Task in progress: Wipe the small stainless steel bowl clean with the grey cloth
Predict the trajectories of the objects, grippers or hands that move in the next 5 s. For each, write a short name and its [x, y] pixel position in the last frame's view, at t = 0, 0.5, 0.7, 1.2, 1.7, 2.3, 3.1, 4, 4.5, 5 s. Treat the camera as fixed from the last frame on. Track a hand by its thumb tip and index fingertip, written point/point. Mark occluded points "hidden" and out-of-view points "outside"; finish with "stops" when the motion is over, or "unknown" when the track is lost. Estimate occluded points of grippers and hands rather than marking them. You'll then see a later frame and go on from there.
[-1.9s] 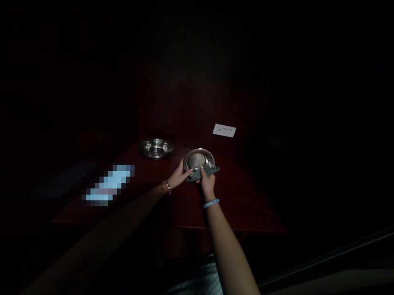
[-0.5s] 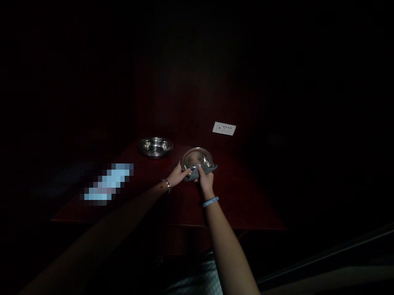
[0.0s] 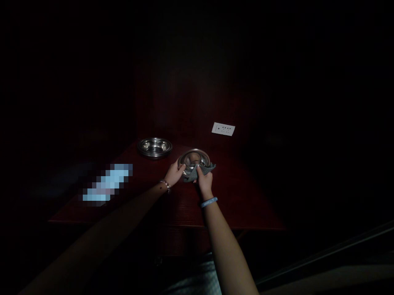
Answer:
left hand: [186, 164]/[186, 157] [192, 170]/[189, 158] [190, 168]/[188, 156] [187, 161]/[188, 155] [190, 168]/[191, 166] [187, 163]/[188, 160] [187, 162]/[188, 157] [188, 165]/[189, 164] [189, 163]/[189, 161] [189, 168]/[190, 161]

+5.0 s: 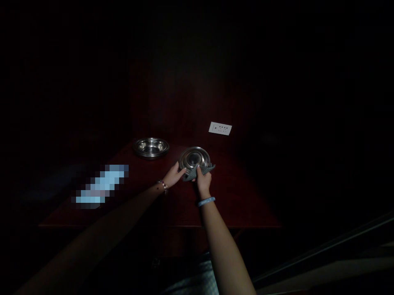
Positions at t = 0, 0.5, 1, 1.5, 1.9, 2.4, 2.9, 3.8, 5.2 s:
small stainless steel bowl: [195, 161] [192, 164] [191, 167] [192, 167] [192, 167] [192, 167] [190, 167] [192, 167] [194, 168]
grey cloth: [199, 171] [211, 167] [202, 164] [201, 164] [211, 163] [207, 160] [200, 161] [194, 166] [195, 168]
right hand: [198, 165]/[195, 171] [205, 164]/[210, 163] [194, 169]/[209, 160] [199, 173]/[211, 159] [215, 166]/[206, 165] [210, 163]/[204, 160] [192, 168]/[194, 158] [189, 168]/[185, 170] [192, 169]/[188, 172]

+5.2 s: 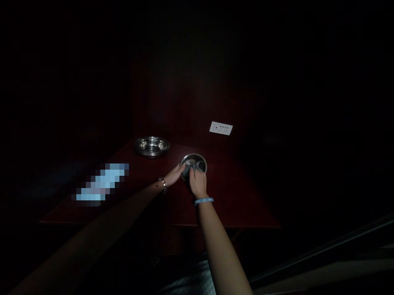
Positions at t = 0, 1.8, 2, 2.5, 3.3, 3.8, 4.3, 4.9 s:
small stainless steel bowl: [194, 167] [189, 159] [189, 160] [192, 163] [190, 162] [195, 161] stops
grey cloth: [195, 167] [206, 163] [204, 164] [204, 163] [196, 172] [198, 171] stops
left hand: [187, 162]/[190, 162] [180, 157]/[181, 156] [181, 158]/[183, 157] [184, 160]/[187, 159] [181, 156]/[185, 153] [192, 172]/[195, 164] unknown
right hand: [191, 168]/[188, 171] [210, 163]/[202, 153] [214, 163]/[201, 153] [201, 164]/[213, 158] [191, 165]/[189, 164] [194, 165]/[193, 164] stops

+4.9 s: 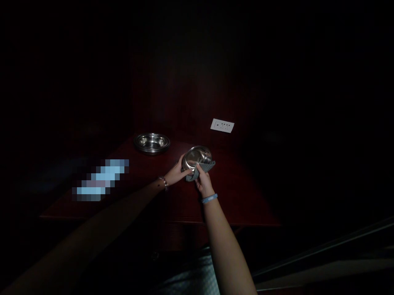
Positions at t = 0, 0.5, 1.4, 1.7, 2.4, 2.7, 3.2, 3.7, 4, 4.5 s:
grey cloth: [201, 169] [203, 168] [208, 169] [210, 168] [210, 166] [211, 166] [212, 164] [207, 164] [206, 162] [203, 158]
left hand: [193, 169]/[190, 153] [185, 164]/[190, 158] [192, 170]/[192, 152] [192, 178]/[199, 167] [189, 173]/[196, 174] [189, 173]/[195, 174] [189, 172]/[197, 173] [193, 171]/[198, 170] [193, 166]/[196, 168] [183, 153]/[191, 153]
right hand: [197, 163]/[195, 162] [197, 163]/[197, 162] [204, 164]/[204, 164] [204, 164]/[204, 164] [204, 162]/[203, 162] [205, 161]/[204, 162] [209, 159]/[204, 159] [213, 160]/[200, 156] [210, 159]/[197, 156] [198, 160]/[198, 153]

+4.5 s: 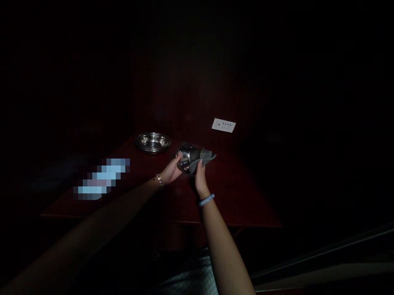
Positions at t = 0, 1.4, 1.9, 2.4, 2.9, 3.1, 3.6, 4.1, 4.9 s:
small stainless steel bowl: [189, 158] [188, 165] [184, 158] [181, 155] [182, 156] [184, 158] [188, 163] [185, 163] [185, 158]
grey cloth: [204, 158] [206, 157] [201, 158] [192, 162] [181, 162] [179, 163] [185, 161] [203, 159] [195, 163]
left hand: [183, 152]/[191, 153] [181, 152]/[192, 153] [172, 149]/[181, 148] [168, 148]/[175, 145] [172, 149]/[180, 146] [174, 151]/[183, 150] [181, 153]/[189, 152] [175, 149]/[186, 148] [173, 148]/[182, 146]
right hand: [199, 160]/[198, 152] [205, 160]/[200, 156] [198, 161]/[194, 157] [191, 165]/[189, 155] [181, 173]/[177, 160] [178, 174]/[174, 160] [185, 169]/[183, 157] [201, 163]/[197, 155] [190, 166]/[195, 153]

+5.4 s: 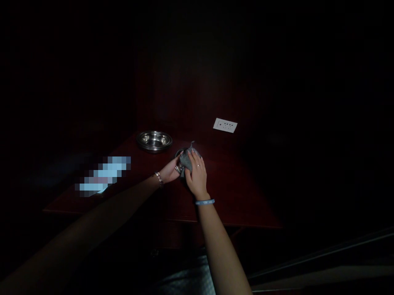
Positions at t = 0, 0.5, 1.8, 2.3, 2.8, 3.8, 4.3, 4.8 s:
small stainless steel bowl: [186, 161] [188, 164] [186, 159] [182, 153] [184, 155] [188, 165] [182, 154] [191, 153]
grey cloth: [187, 159] [197, 161] [201, 159] [188, 163] [175, 162] [198, 158] [200, 159] [200, 166]
left hand: [183, 154]/[189, 151] [187, 158]/[192, 156] [176, 149]/[188, 147] [170, 146]/[180, 142] [174, 150]/[185, 152] [183, 153]/[192, 150] [171, 146]/[180, 142] [189, 159]/[194, 160]
right hand: [186, 167]/[188, 152] [197, 164]/[199, 151] [200, 161]/[201, 152] [185, 166]/[192, 152] [174, 174]/[172, 158] [196, 163]/[198, 151] [200, 162]/[193, 159] [212, 162]/[201, 155]

